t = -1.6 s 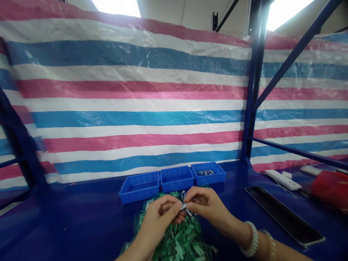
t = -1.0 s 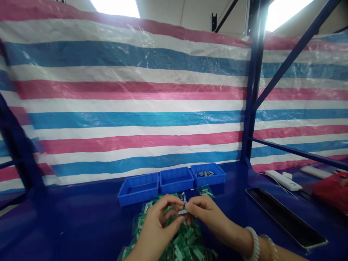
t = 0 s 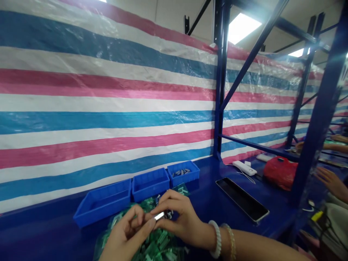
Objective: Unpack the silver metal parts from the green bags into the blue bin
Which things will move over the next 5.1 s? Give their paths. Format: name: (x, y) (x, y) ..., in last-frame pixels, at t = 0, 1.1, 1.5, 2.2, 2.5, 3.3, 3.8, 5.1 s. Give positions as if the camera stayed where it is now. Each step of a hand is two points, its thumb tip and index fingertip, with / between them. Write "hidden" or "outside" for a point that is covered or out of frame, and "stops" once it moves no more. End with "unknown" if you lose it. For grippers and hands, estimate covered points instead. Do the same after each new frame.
left hand: (152, 217)/(139, 228) (141, 205)/(131, 199) (144, 211)/(137, 205) (150, 210)/(149, 214) (151, 211)/(148, 220) (152, 223)/(146, 218) (153, 218)/(147, 213) (144, 215)/(143, 204)
right hand: (151, 228)/(149, 216) (167, 193)/(161, 196) (167, 201)/(163, 205) (152, 216)/(149, 214) (152, 217)/(148, 214) (152, 212)/(159, 225) (156, 216)/(157, 212) (165, 200)/(155, 207)

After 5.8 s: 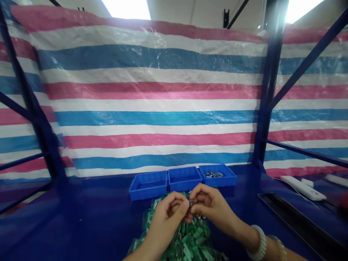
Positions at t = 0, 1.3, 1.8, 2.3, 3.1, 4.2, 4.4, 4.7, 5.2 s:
silver metal part: (191, 204) (192, 199) (194, 200) (213, 167) hidden hidden hidden hidden hidden
left hand: (192, 200)/(191, 205) (186, 201)/(186, 198) (188, 211)/(189, 193) (183, 203)/(181, 190) (182, 202)/(183, 195) (191, 200)/(191, 208) (192, 202)/(189, 210) (192, 208)/(187, 202) (190, 208)/(184, 195)
right hand: (189, 211)/(192, 202) (191, 205)/(195, 202) (194, 204)/(193, 200) (211, 168)/(209, 165) (199, 203)/(198, 203) (192, 211)/(193, 207) (193, 211)/(194, 207) (201, 187)/(197, 205) (192, 201)/(194, 210)

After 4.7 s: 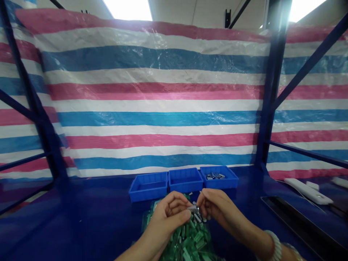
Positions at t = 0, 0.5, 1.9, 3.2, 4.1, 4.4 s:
silver metal part: hidden hidden hidden hidden (200, 193) (191, 203)
left hand: (192, 211)/(187, 205) (190, 211)/(184, 198) (185, 203)/(181, 192) (189, 208)/(187, 202) (189, 205)/(186, 202) (190, 202)/(190, 204)
right hand: (201, 190)/(197, 208) (192, 204)/(194, 213) (215, 166)/(213, 159) (201, 216)/(204, 216) (200, 196)/(200, 195) (196, 206)/(193, 203)

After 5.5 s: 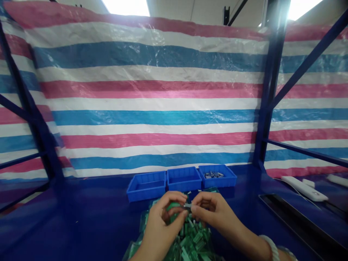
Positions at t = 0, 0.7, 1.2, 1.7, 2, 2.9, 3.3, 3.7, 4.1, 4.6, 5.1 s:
silver metal part: (188, 206) (193, 211) (220, 161) hidden hidden hidden hidden hidden hidden hidden hidden
pile of green bags: (178, 235) (178, 235) (178, 235) (178, 235) (178, 235) (170, 231) (172, 234) (165, 235) (159, 242) (161, 236) (160, 238)
small green bag: hidden hidden hidden hidden hidden (212, 173) (210, 173) (205, 186) (205, 196) stops
small green bag: hidden hidden hidden hidden hidden outside outside outside outside (214, 256) (208, 228)
left hand: (187, 210)/(187, 207) (196, 225)/(191, 194) (189, 212)/(184, 186) (186, 207)/(182, 184) (188, 214)/(189, 203) outside (188, 222)/(186, 232) (173, 189)/(172, 194) (181, 205)/(180, 201) (177, 203)/(181, 204) outside/(178, 254)
right hand: (189, 209)/(192, 213) (192, 214)/(187, 212) (217, 162)/(215, 158) (224, 155)/(221, 150) (202, 221)/(200, 209) (217, 166)/(220, 170) (217, 168)/(218, 169) (212, 184)/(211, 183) (212, 215)/(209, 206) outside/(206, 234) (202, 230)/(200, 227)

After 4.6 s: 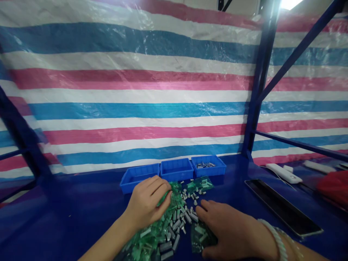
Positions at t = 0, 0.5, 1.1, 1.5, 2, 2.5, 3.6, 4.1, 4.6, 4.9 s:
silver metal part: hidden hidden (176, 260) (176, 203) (182, 192) (208, 247) (200, 216) hidden hidden hidden
small green bag: (202, 236) (197, 214) (206, 215) stops
left hand: (168, 193)/(171, 193) (176, 249)/(169, 237) outside/(176, 260) (175, 196)/(175, 207) (180, 197)/(183, 187) (205, 259)/(203, 252) (172, 249)/(182, 250) unknown
right hand: (204, 260)/(195, 218) (191, 215)/(190, 213) (191, 194)/(192, 197) (184, 206)/(183, 202) (187, 192)/(185, 191) (213, 248)/(207, 237) (199, 220)/(202, 213) (198, 177)/(197, 176) (180, 232)/(181, 228) (190, 211)/(190, 205)

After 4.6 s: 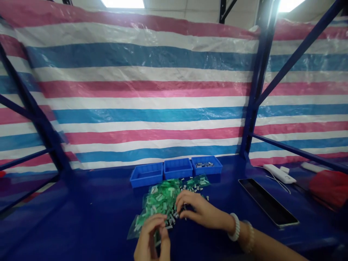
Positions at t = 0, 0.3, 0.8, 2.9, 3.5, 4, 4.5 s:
silver metal part: hidden hidden hidden hidden (190, 226) (193, 230) (198, 227)
right hand: (179, 217)/(179, 214) (186, 201)/(187, 197) (191, 198)/(190, 201) (193, 200)/(188, 199) (190, 231)/(188, 226) (196, 227)/(195, 235) (197, 229)/(197, 219)

